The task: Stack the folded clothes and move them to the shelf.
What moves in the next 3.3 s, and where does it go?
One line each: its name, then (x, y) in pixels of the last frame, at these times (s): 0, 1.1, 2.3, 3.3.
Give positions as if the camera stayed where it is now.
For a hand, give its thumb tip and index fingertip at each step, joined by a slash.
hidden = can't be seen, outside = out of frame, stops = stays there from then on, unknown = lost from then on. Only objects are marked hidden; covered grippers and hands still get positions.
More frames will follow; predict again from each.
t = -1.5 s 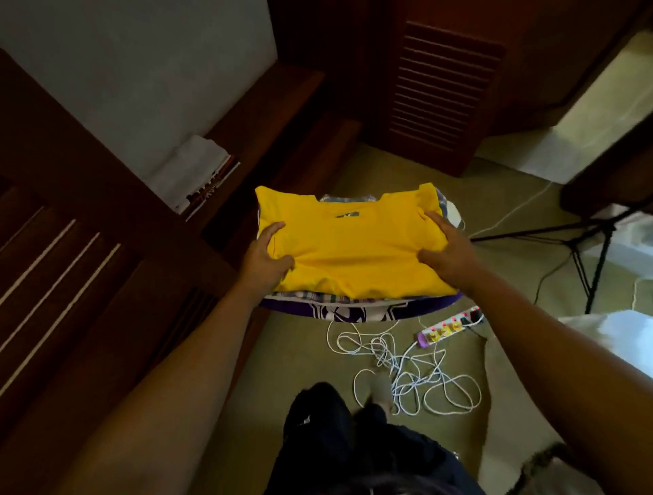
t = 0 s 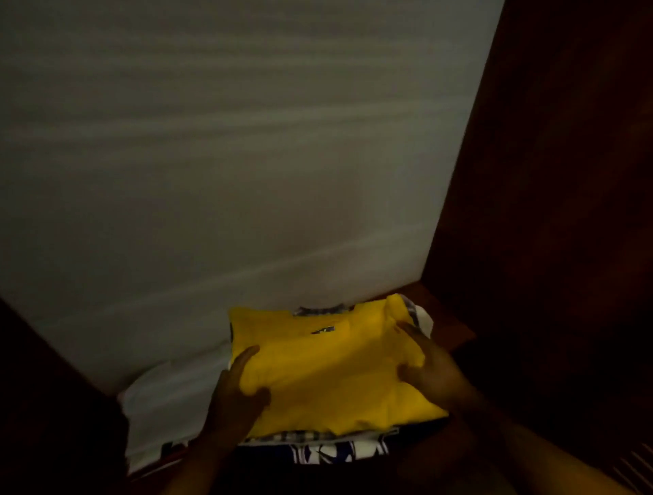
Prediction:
stack of folded shirts with yellow T-shirt on top: (332, 375) (314, 348) (314, 356) (314, 355)
left hand: (265, 393)/(263, 342) (284, 364)/(272, 342) (291, 363)/(274, 345) (298, 347)/(277, 339)
right hand: (392, 368)/(402, 323) (349, 336)/(350, 311) (331, 346)/(336, 324) (335, 332)/(340, 314)

